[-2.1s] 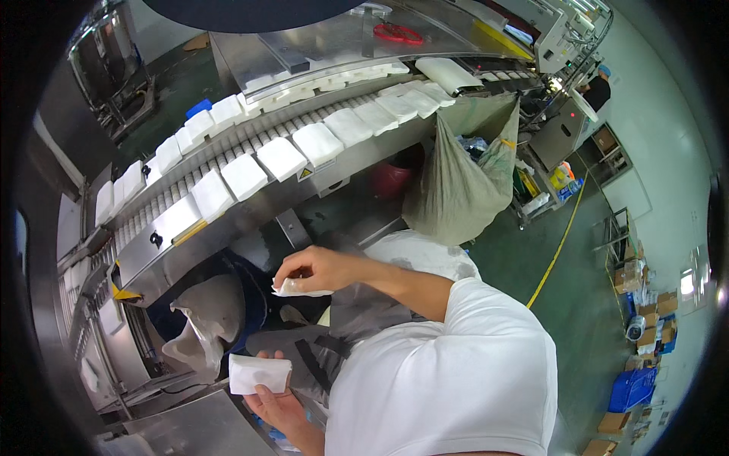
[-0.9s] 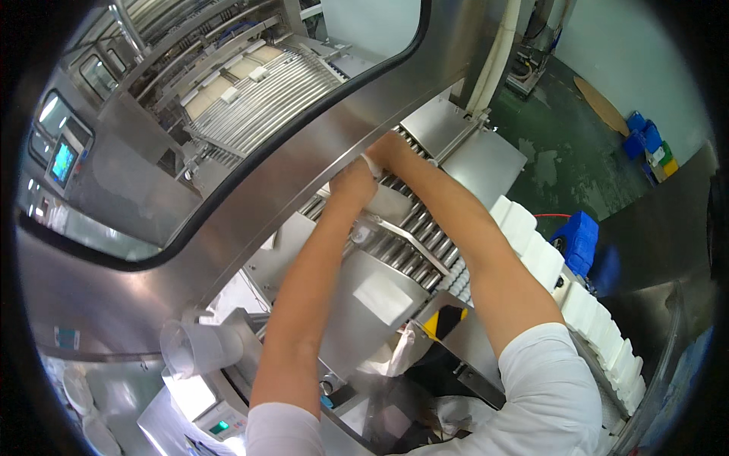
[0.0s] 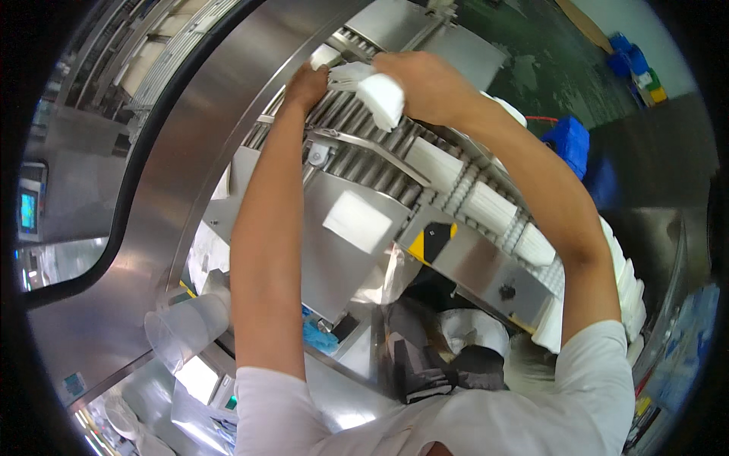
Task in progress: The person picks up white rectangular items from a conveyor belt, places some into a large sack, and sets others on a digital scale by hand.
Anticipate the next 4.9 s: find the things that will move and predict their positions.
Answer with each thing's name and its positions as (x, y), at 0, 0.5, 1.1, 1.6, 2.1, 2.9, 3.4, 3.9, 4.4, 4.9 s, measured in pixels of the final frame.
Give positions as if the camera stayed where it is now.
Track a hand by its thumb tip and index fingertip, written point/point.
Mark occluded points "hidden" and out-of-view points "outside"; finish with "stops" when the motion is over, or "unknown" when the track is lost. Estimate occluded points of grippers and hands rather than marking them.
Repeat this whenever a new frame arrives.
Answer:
crumpled white wipe stack: (382, 99) (326, 400) hidden hidden hidden hidden hidden hidden hidden hidden
folded white wipe stack: (603, 335) (603, 335) (603, 335) (603, 335) (595, 346) (597, 284) (561, 392) (556, 414) (547, 438) (571, 436)
folded white wipe stack: hidden hidden hidden (591, 346) (599, 376) (606, 422) (594, 416) (632, 372) (632, 371) (633, 409)
left hand: (320, 76)/(310, 67) (366, 77)/(356, 52) (568, 337)/(587, 325) (564, 349)/(597, 338) (585, 338)/(590, 320) (603, 290)/(609, 268) (561, 394)/(564, 381) (554, 415)/(558, 402) (545, 440)/(545, 429) (564, 438)/(568, 427)
right hand: (390, 94)/(380, 81) (301, 348)/(294, 340) (354, 385)/(353, 378) (583, 352)/(597, 344) (617, 317)/(618, 314) (593, 391)/(606, 385) (592, 414)/(591, 410) (635, 374)/(639, 369) (634, 367)/(638, 363) (594, 416)/(600, 405)

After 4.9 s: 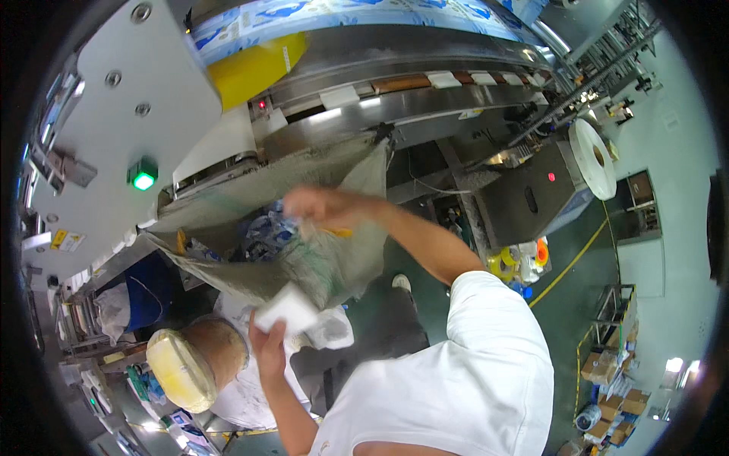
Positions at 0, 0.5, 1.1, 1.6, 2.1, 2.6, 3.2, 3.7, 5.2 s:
folded white wipe stack: (287, 311) (262, 290) (140, 310) (106, 308) (105, 295) (104, 308) (107, 318) (151, 329) (286, 376)
left hand: (281, 323)/(267, 303) (258, 296)/(251, 284) (133, 312)/(135, 303) (101, 307)/(95, 289) (109, 297)/(102, 278) (107, 312)/(99, 292) (106, 321)/(101, 301) (147, 330)/(153, 312) (279, 386)/(262, 362)
right hand: (303, 231)/(284, 209) (278, 278)/(268, 262) (147, 310)/(145, 297) (118, 309)/(113, 295) (110, 295)/(106, 275) (106, 311)/(106, 303) (116, 323)/(117, 309) (257, 255)/(265, 247) (347, 230)/(346, 219)

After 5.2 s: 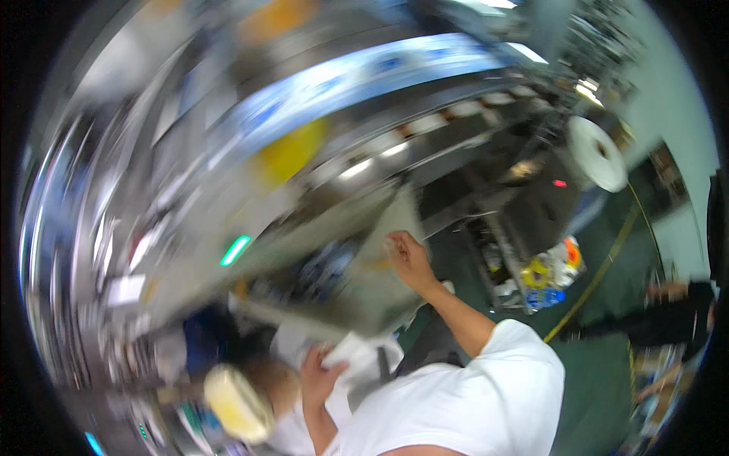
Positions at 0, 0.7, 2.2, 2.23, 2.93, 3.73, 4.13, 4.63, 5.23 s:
crumpled white wipe stack: (143, 390) (143, 390) (143, 390) (143, 390) (143, 390) (152, 364) (145, 358) (136, 350) (138, 349)
folded white wipe stack: (351, 357) (197, 371) (174, 263) (173, 264) (168, 274) (162, 286) stops
left hand: (346, 365)/(333, 347) (193, 380)/(180, 364) (170, 335)/(162, 322) (168, 336)/(161, 322) (151, 384)/(137, 386) (156, 365)/(160, 353) (164, 355)/(163, 343) (152, 348)/(154, 339) (161, 350)/(151, 335)
right hand: (388, 246)/(386, 239) (196, 373)/(196, 362) (178, 269)/(188, 257) (177, 269)/(186, 256) (156, 322)/(156, 314) (161, 361)/(158, 347) (168, 352)/(166, 340) (155, 347)/(151, 336) (160, 344)/(156, 332)

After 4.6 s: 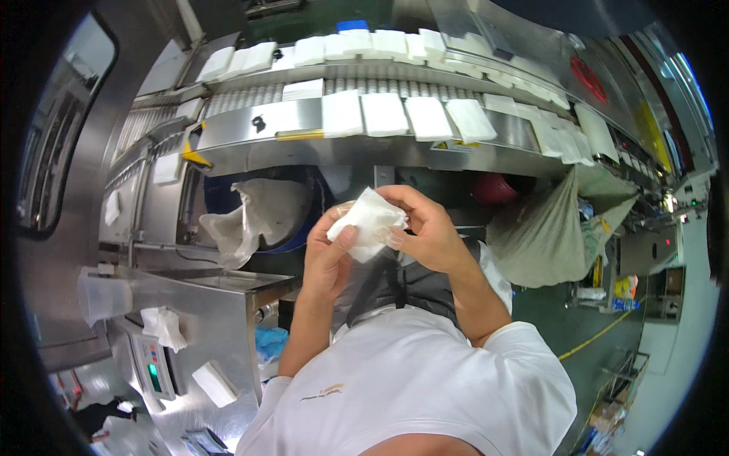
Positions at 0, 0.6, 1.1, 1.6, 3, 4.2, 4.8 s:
crumpled white wipe stack: (368, 223) (422, 226) (462, 229) (464, 224) (478, 251) (478, 242) (497, 225)
left hand: (355, 230)/(356, 207) (400, 243)/(380, 196) (422, 237)/(407, 197) (430, 232)/(419, 189) (456, 246)/(453, 196) (414, 178)/(456, 187) (473, 238)/(462, 190)
right hand: (384, 229)/(378, 198) (430, 228)/(431, 197) (458, 232)/(464, 199) (476, 231)/(484, 225) (471, 235)/(466, 219) (474, 248)/(479, 230) (497, 216)/(488, 211)

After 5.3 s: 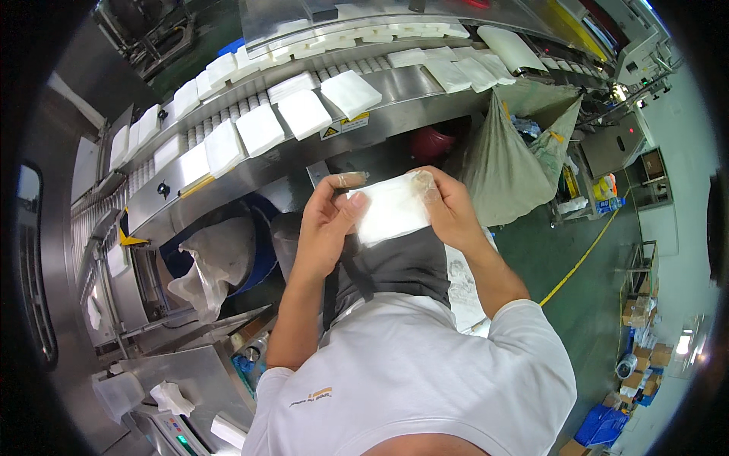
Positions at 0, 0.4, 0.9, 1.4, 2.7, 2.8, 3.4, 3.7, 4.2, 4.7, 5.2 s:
crumpled white wipe stack: (390, 209) (383, 214) (392, 176) (394, 69) hidden hidden hidden hidden (394, 81) stops
crumpled white wipe stack: (173, 399) (173, 399) (173, 399) (173, 399) (173, 399) (173, 399) (169, 391) (179, 383) (287, 254) (331, 203) (335, 213)
left hand: (361, 195)/(361, 183) (354, 199)/(355, 189) (385, 179)/(366, 142) (365, 125)/(369, 86) (291, 293)/(259, 267) (252, 326)/(218, 308) (190, 395)/(171, 392) (194, 389)/(175, 382) (285, 282)/(288, 265) (332, 221)/(307, 190) (330, 230)/(288, 202)
right hand: (416, 185)/(405, 182) (411, 187)/(403, 187) (407, 178)/(409, 165) (405, 73)/(405, 77) (319, 183)/(316, 180) (296, 202)/(295, 201) (272, 252)/(267, 249) (269, 276)/(261, 274) (292, 250)/(279, 236) (350, 209)/(341, 173) (360, 220)/(355, 180)

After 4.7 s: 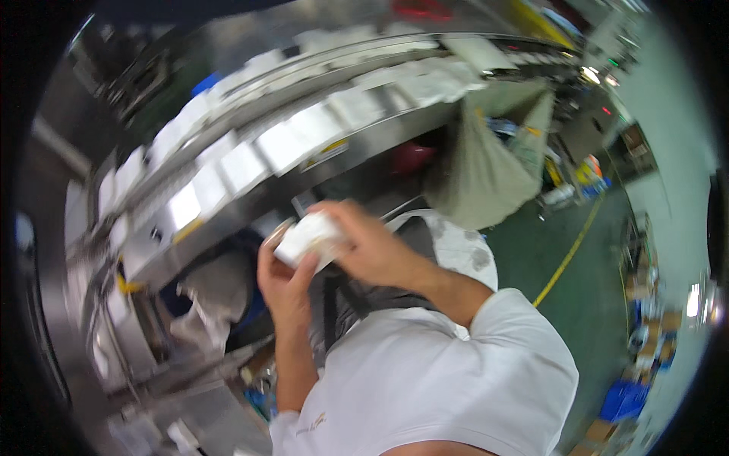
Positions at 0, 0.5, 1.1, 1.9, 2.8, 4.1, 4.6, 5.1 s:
crumpled white wipe stack: (310, 241) (314, 251) (306, 256) (306, 257) (318, 245) (331, 260) (297, 268) (296, 261)
left hand: (314, 257)/(286, 230) (313, 267)/(269, 246) (288, 260)/(294, 243) (311, 264)/(279, 236) (334, 260)/(314, 228) (337, 268)/(314, 242) (304, 276)/(294, 261) (299, 269)/(290, 257)
right hand: (328, 244)/(314, 211) (339, 253)/(328, 217) (330, 244)/(315, 216) (337, 254)/(319, 229) (346, 239)/(348, 233) (345, 254)/(327, 230) (310, 268)/(298, 248) (300, 256)/(299, 243)

